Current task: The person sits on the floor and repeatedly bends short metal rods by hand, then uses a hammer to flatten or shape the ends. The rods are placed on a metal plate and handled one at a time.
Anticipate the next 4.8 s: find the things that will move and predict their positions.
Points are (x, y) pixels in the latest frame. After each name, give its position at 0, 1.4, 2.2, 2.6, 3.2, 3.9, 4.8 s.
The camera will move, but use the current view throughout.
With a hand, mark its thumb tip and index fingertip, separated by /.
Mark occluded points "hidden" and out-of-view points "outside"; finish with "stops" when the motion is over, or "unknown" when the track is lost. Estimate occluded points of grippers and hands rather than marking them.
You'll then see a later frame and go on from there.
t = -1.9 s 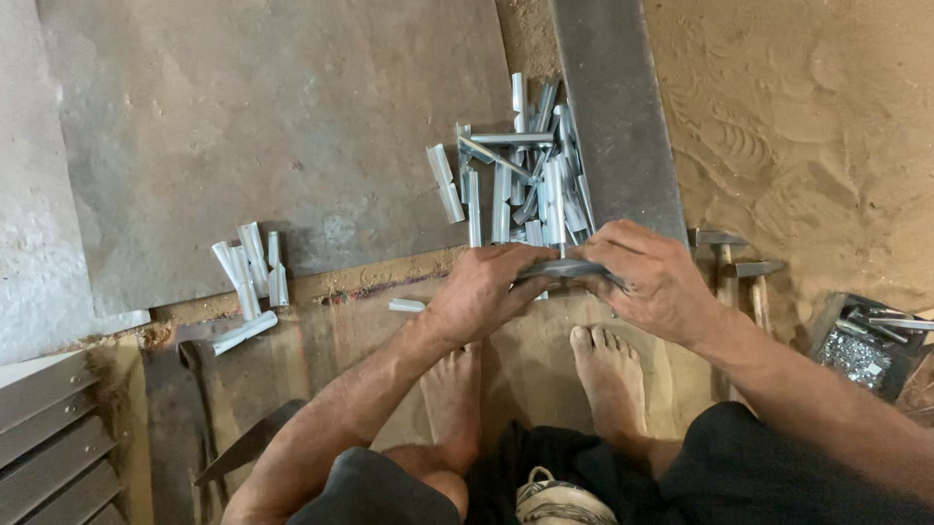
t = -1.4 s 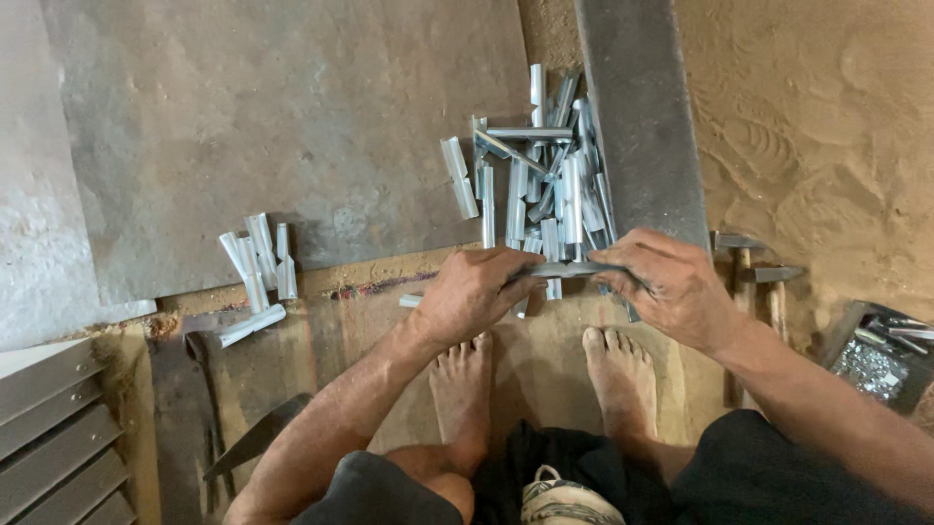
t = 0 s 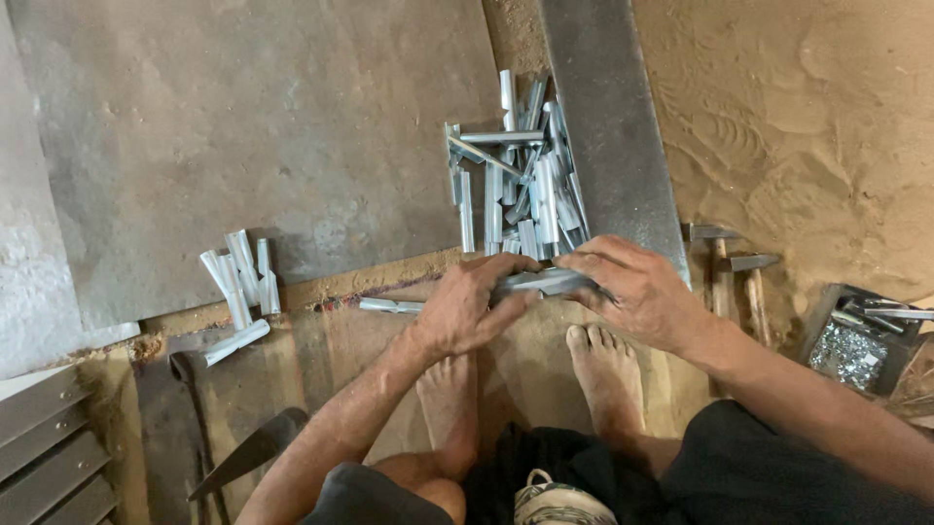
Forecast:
dark metal hand tool: hidden (583, 264) (599, 275) (609, 282) (581, 273) (546, 263) hidden
folded silver metal piece: hidden (458, 223) (549, 287) (543, 275) (405, 256) (391, 273) (391, 273)
folded silver metal piece: hidden hidden hidden (517, 225) (513, 220) (507, 264) (519, 283)
left hand: (532, 299)/(531, 266) (476, 240)/(465, 215) (526, 294)/(533, 275) (517, 287)/(515, 262) (399, 278)/(384, 260) (493, 286)/(496, 283) (516, 299)/(516, 267)
right hand: (568, 300)/(557, 259) (564, 274)/(565, 257) (566, 296)/(553, 276) (579, 290)/(573, 261) (519, 286)/(488, 267) (508, 281)/(497, 239) (544, 297)/(530, 273)

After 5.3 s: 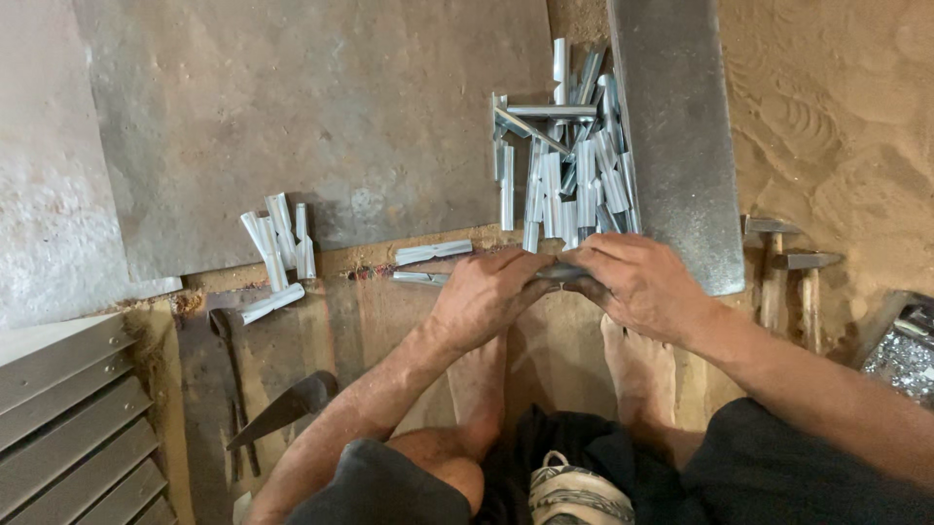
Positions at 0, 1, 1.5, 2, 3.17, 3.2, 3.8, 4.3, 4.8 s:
dark metal hand tool: hidden hidden hidden hidden (636, 303) (639, 303) (694, 274) (679, 264) (657, 251)
folded silver metal piece: (558, 273) (453, 257) (453, 257) (453, 257) (453, 257) (453, 257) (453, 257) (453, 257) hidden
folded silver metal piece: hidden (569, 247) (567, 281) (564, 275) (455, 290) (455, 290) (455, 290) hidden hidden
folded silver metal piece: (499, 134) (499, 134) (499, 134) (499, 134) (499, 134) (499, 134) (450, 69) (609, 321) (584, 252)
left hand: (550, 288)/(547, 263) (491, 295)/(474, 232) (550, 297)/(554, 274) (551, 294)/(549, 252) (484, 136)/(467, 131) (490, 129)/(469, 124) (462, 94)/(459, 78) (606, 302)/(607, 260) (559, 263)/(561, 228)
right hand: (573, 289)/(566, 258) (592, 290)/(586, 275) (582, 300)/(577, 270) (594, 287)/(587, 264) (624, 310)/(618, 287) (630, 312)/(622, 290) (671, 276)/(666, 254) (639, 314)/(629, 271) (609, 266)/(601, 238)

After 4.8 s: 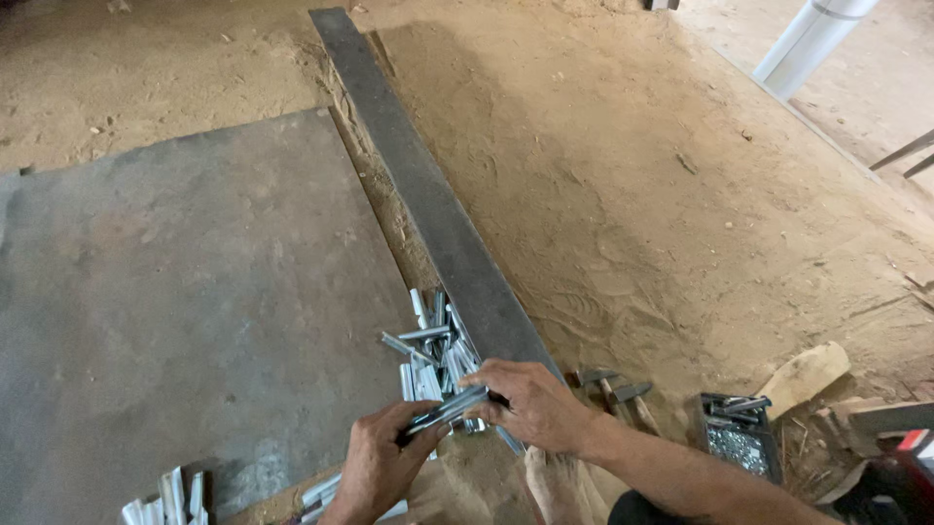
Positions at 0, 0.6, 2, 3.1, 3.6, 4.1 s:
dark metal hand tool: (496, 398) hidden hidden hidden hidden (505, 427)
folded silver metal piece: (445, 411) (413, 435) hidden hidden hidden hidden
folded silver metal piece: (409, 349) (409, 349) (426, 363) (481, 432) (464, 420) (378, 443)
left hand: (442, 435)/(437, 409) (422, 453)/(415, 428) (421, 385)/(427, 379) (478, 447)/(472, 424) (469, 437)/(465, 410) (364, 465)/(350, 448)
right hand: (470, 419)/(459, 401) (456, 448)/(439, 424) (511, 415)/(511, 380) (495, 443)/(489, 426) (494, 432)/(484, 407) (488, 443)/(481, 392)

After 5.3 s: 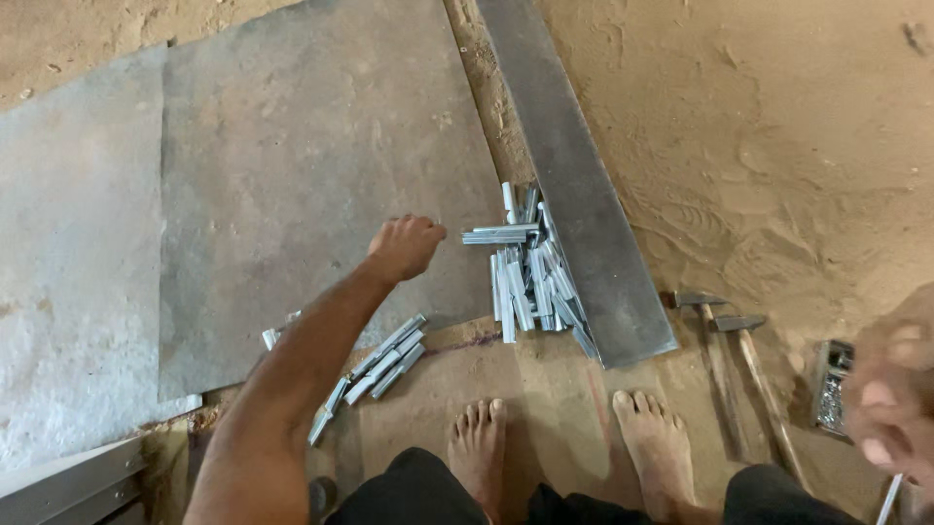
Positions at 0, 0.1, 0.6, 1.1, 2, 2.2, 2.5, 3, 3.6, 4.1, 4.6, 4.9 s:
dark metal hand tool: hidden hidden hidden hidden hidden hidden hidden hidden hidden (838, 394) (768, 403) (780, 420)
folded silver metal piece: (504, 229) (504, 229) (519, 242) (516, 234) (741, 384) (657, 358) (492, 237) (403, 293) (402, 302) stops
folded silver metal piece: (495, 238) (495, 238) (495, 238) (495, 238) (495, 238) (495, 238) (495, 238) (495, 238) (508, 258) (585, 278) (662, 401) (687, 429)
left hand: (430, 243)/(439, 240) (457, 229)/(463, 228) (501, 248)/(508, 234) (503, 254)/(505, 237) (661, 376)/(666, 314) (604, 341)/(604, 290) (479, 242)/(465, 226) (409, 299)/(392, 292) (496, 263)/(501, 253) (569, 298)/(542, 270) (654, 445)/(660, 371) (671, 454)/(693, 393)
right hand: (622, 394)/(631, 380) (618, 404)/(623, 390) (616, 413)/(618, 395) (625, 410)/(622, 388) (785, 389)/(790, 292) outside outside (631, 412)/(627, 392) (621, 429)/(628, 393) (773, 409)/(773, 351) (722, 429)/(715, 371) (733, 442)/(736, 394)

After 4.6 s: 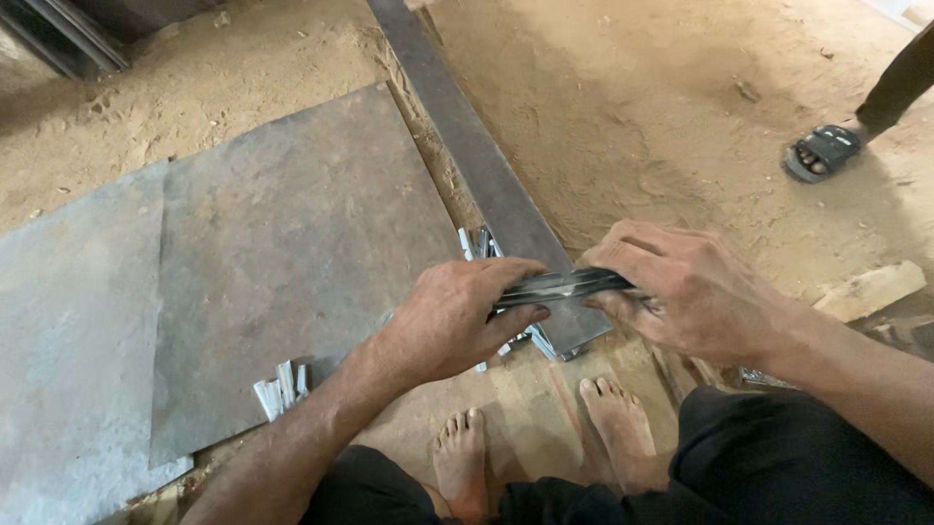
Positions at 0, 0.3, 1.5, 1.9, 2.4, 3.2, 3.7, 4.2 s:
dark metal hand tool: (616, 281) (618, 283) (618, 255) hidden hidden hidden hidden hidden
folded silver metal piece: (547, 287) (557, 291) (579, 251) (398, 265) (376, 357) stops
folded silver metal piece: hidden hidden hidden (463, 323) (463, 323) (463, 323) (459, 318) (410, 329)
left hand: (546, 315)/(544, 271) (556, 315)/(557, 269) (575, 276)/(577, 232) (402, 278)/(391, 272) (382, 349)/(369, 335) (467, 318)/(457, 319) (471, 319)/(450, 313) (451, 324)/(437, 320)
right hand: (596, 309)/(582, 269) (598, 307)/(590, 273) (617, 274)/(608, 242) (682, 196)/(691, 129) (832, 192)/(849, 146) (602, 409)/(598, 399) (592, 411)/(591, 399) (678, 413)/(678, 397)

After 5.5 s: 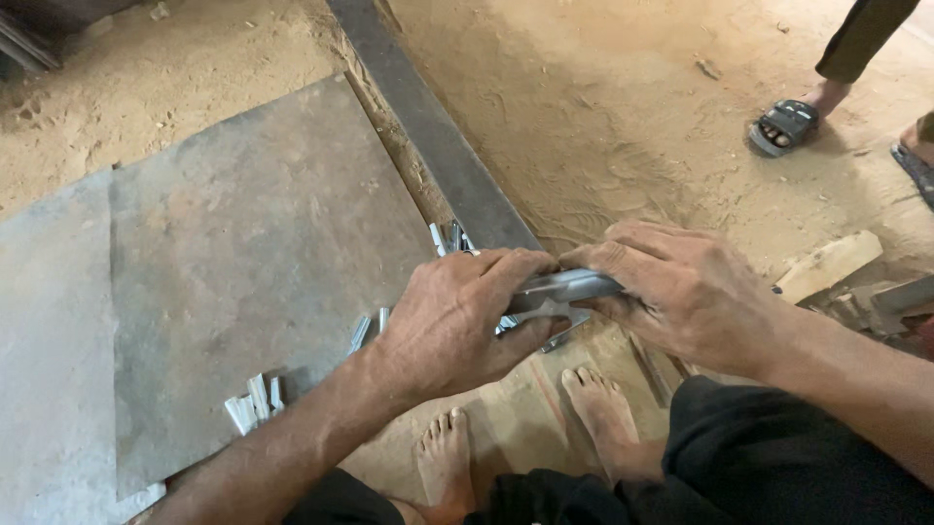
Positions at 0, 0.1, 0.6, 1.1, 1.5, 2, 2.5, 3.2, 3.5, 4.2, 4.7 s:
dark metal hand tool: hidden hidden hidden (611, 249) (593, 280) (580, 303) (577, 293) hidden hidden hidden hidden
folded silver metal piece: (562, 289) (581, 281) (578, 287) (540, 246) (498, 241) (359, 343) (359, 343) (359, 343) (359, 343) (359, 343) hidden
folded silver metal piece: (448, 325) (448, 325) (448, 325) (448, 325) (448, 325) (448, 325) (416, 303) (518, 294) (510, 293) (522, 306) (432, 289)
left hand: (547, 322)/(549, 268) (555, 315)/(546, 271) (562, 316)/(555, 272) (535, 274)/(529, 229) (475, 266)/(471, 249) (417, 327)/(399, 318) (424, 318)/(413, 307) (519, 309)/(517, 290) (512, 308)/(509, 286) (518, 324)/(514, 302) (419, 315)/(411, 305)
right hand: (594, 312)/(575, 258) (613, 307)/(610, 228) (601, 316)/(589, 264) (610, 268)/(597, 241) (542, 257)/(538, 218) (569, 313)/(560, 299) (559, 305)/(556, 289) (543, 305)/(534, 289) (533, 301)/(525, 280) (543, 319)/(535, 299) (538, 301)/(533, 260)

